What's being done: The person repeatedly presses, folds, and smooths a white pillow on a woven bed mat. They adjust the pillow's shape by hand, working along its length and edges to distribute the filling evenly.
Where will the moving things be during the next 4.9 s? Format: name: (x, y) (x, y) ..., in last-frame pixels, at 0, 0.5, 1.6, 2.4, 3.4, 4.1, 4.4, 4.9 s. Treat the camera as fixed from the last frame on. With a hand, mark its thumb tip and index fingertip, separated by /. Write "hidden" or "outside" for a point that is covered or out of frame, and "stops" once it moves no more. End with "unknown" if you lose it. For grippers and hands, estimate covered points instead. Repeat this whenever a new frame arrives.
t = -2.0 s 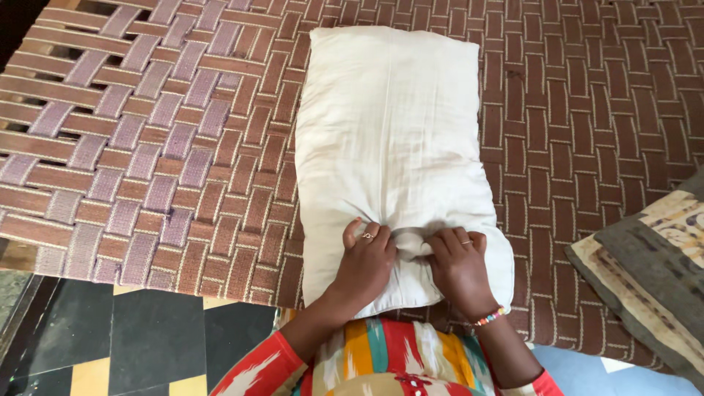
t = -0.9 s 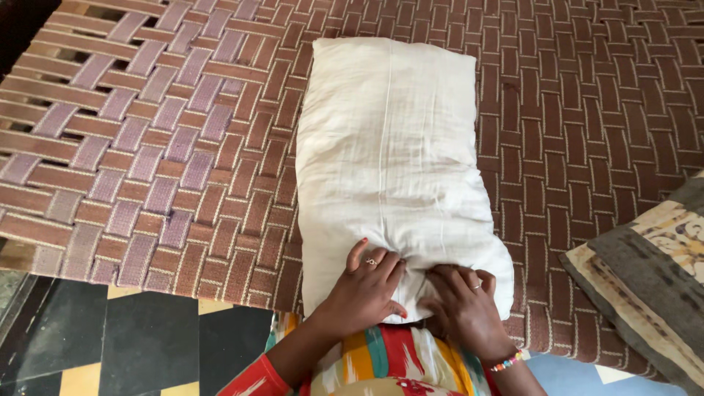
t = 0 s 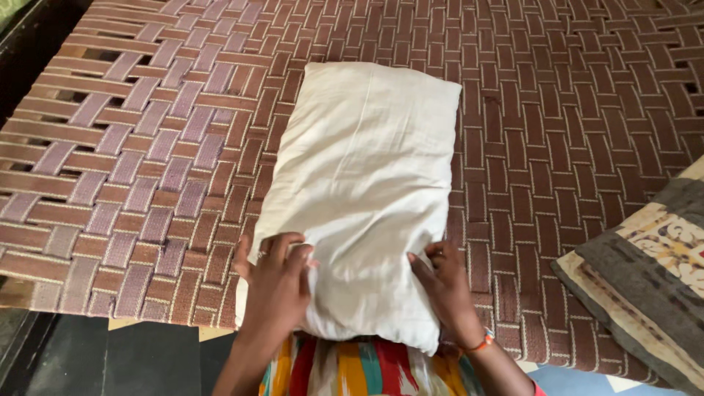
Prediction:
white pillow: (363, 200) (352, 185) (333, 184) (338, 185) (399, 82) (419, 120) (411, 128) (409, 142)
left hand: (311, 274)/(315, 254) (342, 277)/(342, 270) (327, 290)/(316, 267) (326, 250)/(323, 242) (391, 202)/(391, 197) (423, 173)/(419, 140) (424, 166)/(417, 140) (376, 172)/(377, 176)
right hand: (410, 257)/(416, 262) (389, 261)/(380, 231) (358, 230)/(352, 211) (391, 245)/(398, 257) (405, 35)/(395, 8) (468, 116)/(461, 103) (433, 180)/(435, 150) (469, 163)/(469, 160)

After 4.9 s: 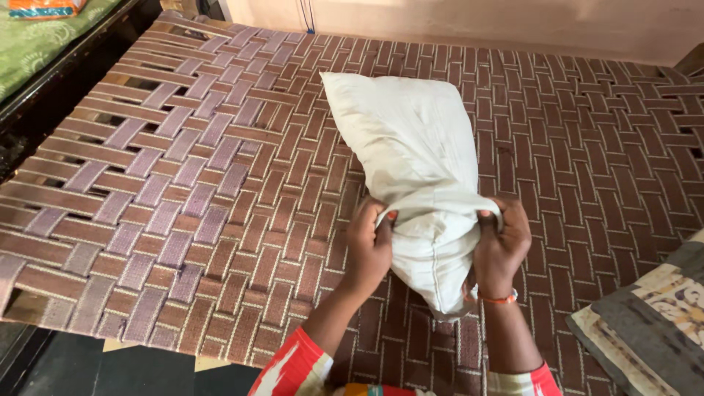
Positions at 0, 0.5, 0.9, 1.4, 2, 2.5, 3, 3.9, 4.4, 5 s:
white pillow: (424, 181) (421, 181) (424, 180) (423, 189) (435, 191) (429, 207) (431, 212) (427, 215) (404, 213) (419, 208)
left hand: (390, 208)/(390, 213) (416, 191)/(396, 174) (414, 193)/(414, 180) (396, 203)/(395, 195) (429, 186)/(424, 166) (417, 192)/(428, 183) (422, 212)/(416, 208) (397, 175)/(395, 167) (407, 159)/(406, 136) (434, 171)/(432, 146)
right hand: (482, 206)/(482, 203) (448, 206)/(435, 200) (420, 200)/(419, 185) (466, 193)/(472, 187) (458, 206)/(447, 210) (442, 200)/(448, 197) (476, 203)/(480, 202) (422, 227)/(425, 222) (460, 185)/(436, 184) (448, 161)/(446, 158)

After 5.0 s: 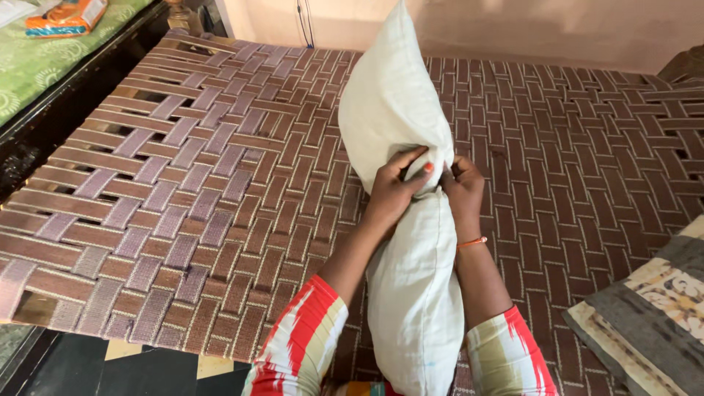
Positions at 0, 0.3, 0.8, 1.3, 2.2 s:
white pillow: (416, 209) (420, 214) (398, 230) (402, 226) (392, 225)
left hand: (428, 173)/(426, 150) (415, 182)/(411, 170) (411, 160)/(389, 133) (402, 160)/(402, 160) (370, 159)/(367, 166)
right hand: (443, 165)/(441, 162) (468, 175)/(469, 175) (416, 211)/(421, 208) (417, 168)/(421, 165) (528, 180)/(540, 187)

